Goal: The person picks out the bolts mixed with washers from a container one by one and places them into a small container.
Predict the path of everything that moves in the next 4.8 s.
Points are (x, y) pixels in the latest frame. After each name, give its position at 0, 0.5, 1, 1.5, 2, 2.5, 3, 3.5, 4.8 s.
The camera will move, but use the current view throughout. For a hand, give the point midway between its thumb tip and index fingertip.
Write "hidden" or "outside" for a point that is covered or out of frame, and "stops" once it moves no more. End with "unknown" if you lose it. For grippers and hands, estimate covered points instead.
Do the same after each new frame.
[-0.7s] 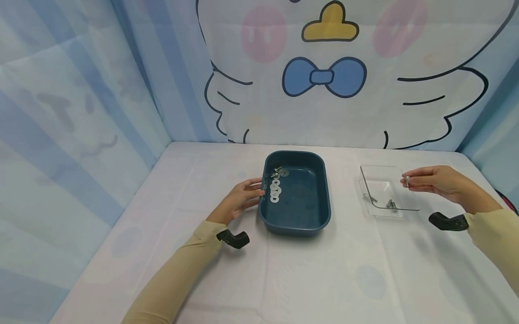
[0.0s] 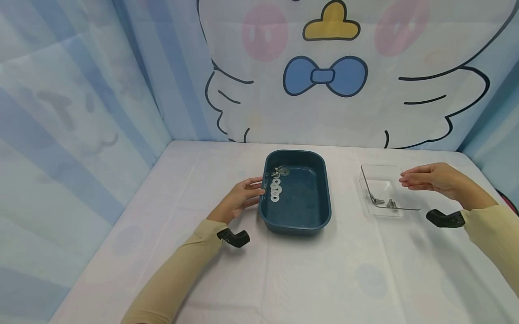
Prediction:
right hand: (399, 175) (399, 173) (391, 168) (356, 159) (322, 155) (296, 160) (284, 166) (280, 172) (276, 171)

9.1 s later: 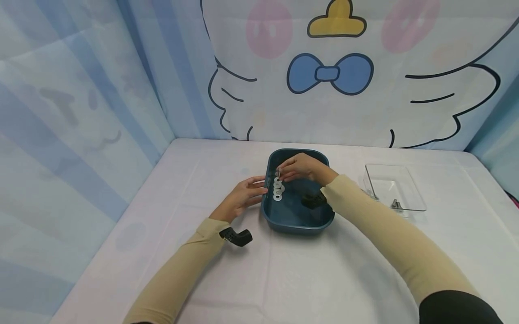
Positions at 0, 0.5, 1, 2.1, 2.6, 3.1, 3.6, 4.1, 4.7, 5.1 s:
silver metal bolt: (278, 174) (276, 178) (285, 183) (314, 188) (335, 188) (366, 186) (392, 183) (407, 181) (416, 181) (412, 181)
right hand: (280, 171) (279, 175) (286, 181) (314, 187) (335, 186) (362, 184) (388, 182) (406, 179) (414, 177) (407, 179)

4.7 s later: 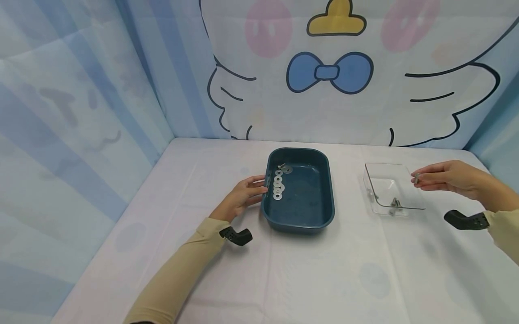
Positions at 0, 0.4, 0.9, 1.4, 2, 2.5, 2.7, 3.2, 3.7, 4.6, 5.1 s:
silver metal bolt: (415, 180) (411, 180) (409, 179) (409, 179) (374, 189) stops
right hand: (414, 176) (406, 178) (404, 177) (403, 177) (403, 174) (399, 173) (399, 171) (379, 162) (339, 152) (293, 157) (286, 161)

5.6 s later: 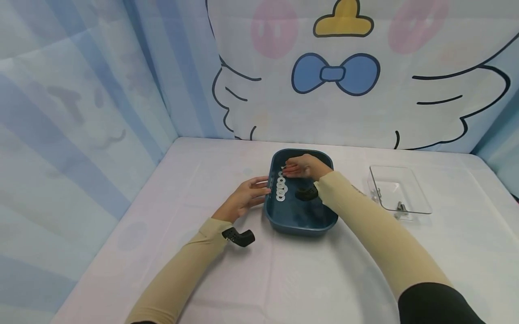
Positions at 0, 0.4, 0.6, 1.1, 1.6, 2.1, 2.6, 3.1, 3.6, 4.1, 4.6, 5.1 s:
right hand: (288, 163) (286, 163) (284, 165) (283, 166) (282, 167) (281, 166) (279, 165) (279, 166) (279, 166) (280, 165) (280, 166) (278, 171)

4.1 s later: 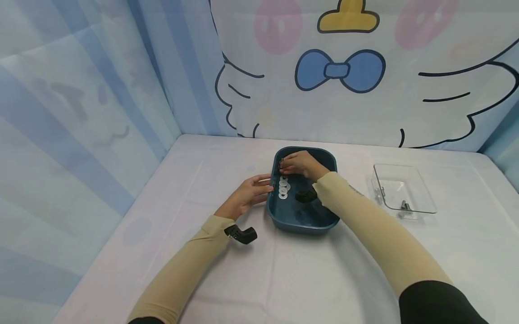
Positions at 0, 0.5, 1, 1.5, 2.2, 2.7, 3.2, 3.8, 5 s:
silver metal bolt: (281, 166) (281, 166) (279, 170) (284, 173) (300, 176) (312, 179) (331, 177) (358, 170) (398, 171)
right hand: (283, 163) (283, 164) (280, 169) (286, 173) (300, 176) (312, 178) (332, 176) (356, 171) (396, 171)

